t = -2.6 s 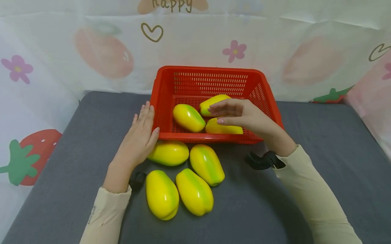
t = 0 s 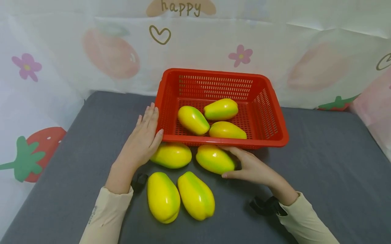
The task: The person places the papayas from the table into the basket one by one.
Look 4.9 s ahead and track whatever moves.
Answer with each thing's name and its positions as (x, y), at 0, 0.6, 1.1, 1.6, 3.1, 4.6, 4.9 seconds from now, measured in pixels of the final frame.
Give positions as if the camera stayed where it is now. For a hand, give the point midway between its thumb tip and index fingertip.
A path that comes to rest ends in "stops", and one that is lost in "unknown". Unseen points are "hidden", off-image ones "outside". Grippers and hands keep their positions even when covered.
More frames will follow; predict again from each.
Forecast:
yellow-green papaya: (216, 159) (215, 161) (212, 165) (212, 166) (218, 163) (235, 141) (239, 128)
right hand: (216, 158) (215, 158) (212, 161) (212, 162) (221, 159) (238, 139) (242, 128)

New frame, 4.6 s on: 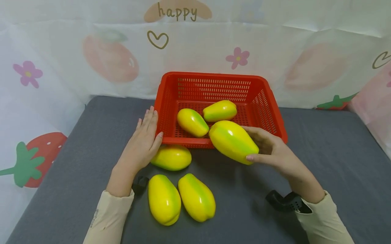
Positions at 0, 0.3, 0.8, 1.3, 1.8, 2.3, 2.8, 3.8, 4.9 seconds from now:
yellow-green papaya: (234, 142) (238, 129) (235, 119) (235, 110) (243, 102) (244, 105) (241, 107) (229, 108) (229, 108)
right hand: (237, 140) (240, 130) (237, 119) (237, 111) (242, 104) (243, 104) (241, 111) (240, 108) (226, 138)

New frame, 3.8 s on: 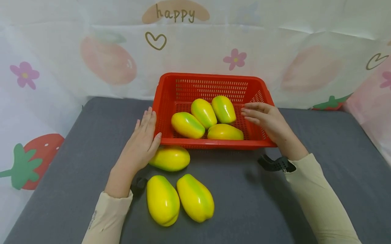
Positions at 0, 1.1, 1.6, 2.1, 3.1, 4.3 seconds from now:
right hand: (238, 109) (224, 138) (213, 152) (203, 170) (193, 182) (189, 183)

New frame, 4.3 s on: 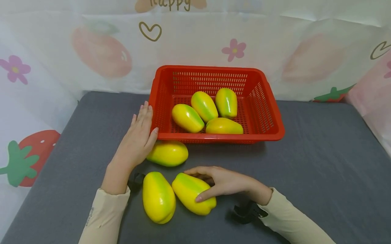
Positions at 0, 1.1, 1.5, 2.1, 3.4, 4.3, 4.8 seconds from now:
yellow-green papaya: (194, 194) (210, 167) (220, 143) (229, 112) (241, 98) (244, 100) (245, 110)
right hand: (187, 179) (204, 155) (215, 133) (225, 102) (235, 91) (238, 92) (239, 88)

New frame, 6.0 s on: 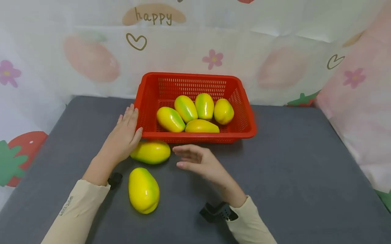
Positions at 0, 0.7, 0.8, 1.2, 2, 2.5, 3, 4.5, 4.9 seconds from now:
yellow-green papaya: (144, 190) (142, 192) (141, 192) (149, 193) (185, 190) (196, 186) (196, 180) (230, 118) (230, 111)
right hand: (176, 154) (141, 186) (140, 187) (150, 186) (188, 180) (198, 176) (199, 172) (231, 118) (229, 110)

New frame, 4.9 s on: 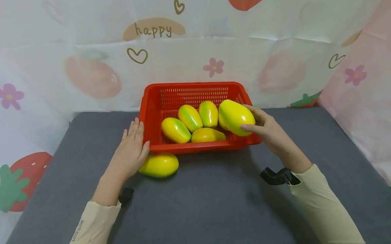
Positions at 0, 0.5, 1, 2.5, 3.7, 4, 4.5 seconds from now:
yellow-green papaya: (237, 117) (234, 122) (231, 125) stops
right hand: (235, 116) (230, 118) (227, 122) (232, 118) (208, 154) (194, 164) (179, 162)

